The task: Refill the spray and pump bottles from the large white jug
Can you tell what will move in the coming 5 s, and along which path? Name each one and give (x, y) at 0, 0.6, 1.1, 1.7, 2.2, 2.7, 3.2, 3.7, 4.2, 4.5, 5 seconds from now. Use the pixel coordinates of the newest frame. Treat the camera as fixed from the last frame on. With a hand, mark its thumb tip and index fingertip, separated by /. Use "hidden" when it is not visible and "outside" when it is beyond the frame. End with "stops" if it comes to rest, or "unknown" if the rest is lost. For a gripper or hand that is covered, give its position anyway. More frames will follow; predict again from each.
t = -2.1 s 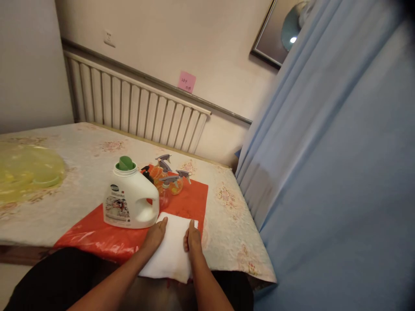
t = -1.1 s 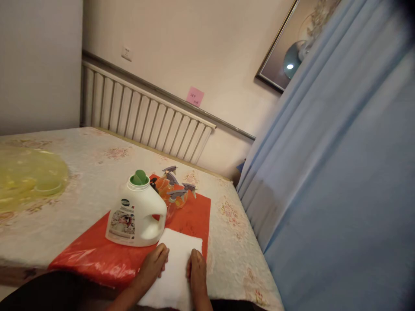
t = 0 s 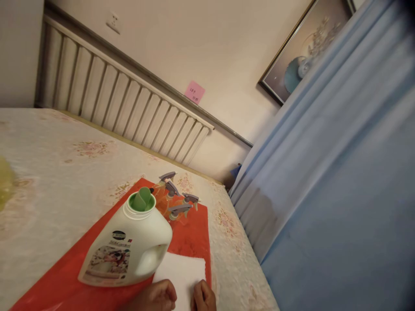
clear pink bottle: (174, 230) (174, 230) (174, 230) (175, 232) (181, 235) (183, 273) (183, 279) (183, 280) (184, 277) stops
grey trigger spray head with tube: (180, 209) (180, 209) (180, 209) (181, 212) (202, 214) (218, 244) (217, 251) (216, 247) stops
left hand: (176, 300)/(172, 302) (172, 296)/(173, 298) (172, 299)/(174, 300) (172, 301)/(175, 300) (173, 289)/(178, 287) (166, 269)/(179, 260) (170, 279)/(177, 260) (166, 266)/(180, 267) (165, 264)/(181, 273) (168, 277)/(177, 260) (168, 274)/(177, 263)
right hand: (195, 281)/(196, 300) (200, 276)/(204, 289) (173, 237)/(176, 229) (171, 219)/(171, 221) (190, 220)/(189, 219) (204, 253)/(201, 248) (205, 254)/(206, 254) (208, 257)/(211, 241) stops

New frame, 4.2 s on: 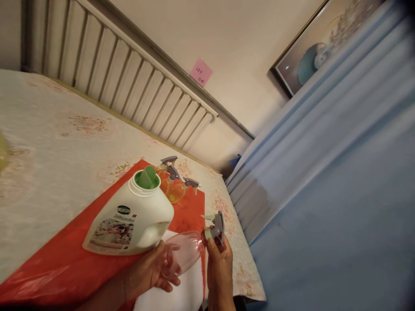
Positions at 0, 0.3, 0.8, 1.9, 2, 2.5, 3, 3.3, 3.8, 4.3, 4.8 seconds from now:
clear pink bottle: (183, 251) (183, 251) (182, 249) (182, 253) (181, 253) (182, 252) (182, 253) (181, 252) (180, 255) (177, 257) (178, 272)
grey trigger spray head with tube: (217, 225) (216, 226) (216, 227) (217, 227) (218, 227) (218, 228) (220, 228) (227, 224) (244, 223) (253, 223) (198, 215)
left hand: (165, 239)/(180, 248) (168, 251)/(176, 237) (168, 247)/(176, 239) (165, 239)/(180, 249) (163, 238)/(180, 250) (169, 247)/(178, 242) (165, 238)/(178, 250) (165, 240)/(177, 249) (164, 243)/(175, 250) (159, 246)/(171, 252) (159, 257)/(171, 262)
right hand: (209, 236)/(213, 222) (208, 235)/(211, 223) (209, 236)/(212, 223) (210, 237)/(214, 223) (210, 237)/(214, 223) (210, 238)/(214, 224) (212, 238)/(217, 223) (220, 233)/(222, 222) (240, 231)/(242, 225) (251, 228)/(252, 228) (196, 219)/(198, 218)

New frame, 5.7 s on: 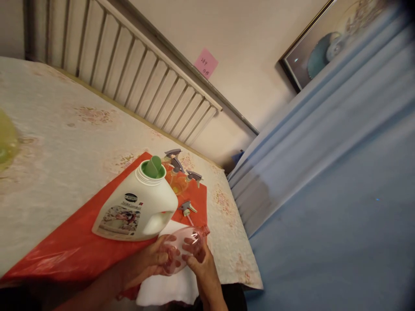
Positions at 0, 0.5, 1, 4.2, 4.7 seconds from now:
large white jug with green spout: (139, 204) (139, 204) (139, 204) (158, 149) (196, 180)
clear pink bottle: (183, 248) (178, 254) (174, 255) hidden (148, 229)
left hand: (169, 254)/(175, 239) (169, 262)/(179, 239) (173, 256)/(180, 240) unknown
right hand: (186, 257)/(191, 235) (185, 260)/(188, 235) (179, 261)/(185, 234) (180, 162)/(187, 161) (213, 182)/(220, 179)

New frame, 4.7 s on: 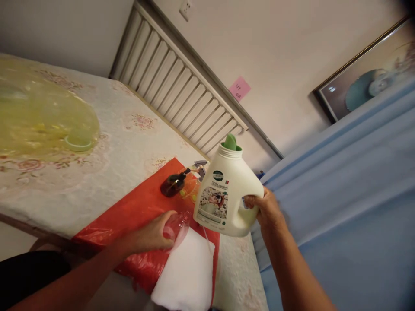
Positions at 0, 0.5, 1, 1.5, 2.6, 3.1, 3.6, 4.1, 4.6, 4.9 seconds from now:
large white jug with green spout: (226, 192) (216, 214) (214, 219) (214, 222) (216, 224) stops
clear pink bottle: (176, 227) (172, 210) (168, 205) stops
left hand: (171, 241)/(179, 214) (170, 223)/(170, 198) (167, 217)/(167, 194) (164, 216)/(166, 194) stops
right hand: (244, 198)/(250, 196) (232, 212)/(233, 209) (228, 215)/(227, 212) (228, 216)/(224, 213) (228, 215)/(225, 213) (230, 214)/(226, 213) stops

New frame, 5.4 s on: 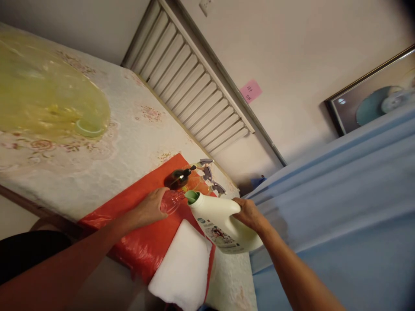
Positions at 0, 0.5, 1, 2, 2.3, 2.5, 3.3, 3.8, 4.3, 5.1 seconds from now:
large white jug with green spout: (220, 222) (220, 222) (221, 222) (221, 222) (220, 221) (221, 221) (221, 221) (220, 221) (217, 221) (196, 195)
clear pink bottle: (171, 201) (171, 201) (171, 201) (172, 201) (172, 201) (172, 201) (172, 202) (171, 202) (166, 193) (157, 180)
right hand: (234, 213)/(230, 212) (234, 213)/(230, 212) (234, 212)/(230, 212) (236, 213)/(231, 212) (236, 213)/(231, 211) (236, 213)/(232, 212) (235, 212)/(231, 211) (235, 213)/(231, 212) (230, 215)/(230, 214) (210, 204)/(212, 196)

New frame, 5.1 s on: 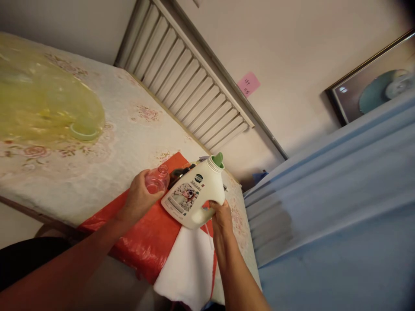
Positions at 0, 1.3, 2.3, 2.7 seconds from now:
large white jug with green spout: (196, 194) (184, 187) stops
clear pink bottle: (156, 181) (148, 213) (169, 230) (169, 231)
left hand: (163, 189)/(152, 171) (158, 218)/(141, 196) (170, 239)/(166, 214) (168, 239)/(165, 214)
right hand: (211, 202)/(213, 194) (207, 221)/(214, 211) unknown

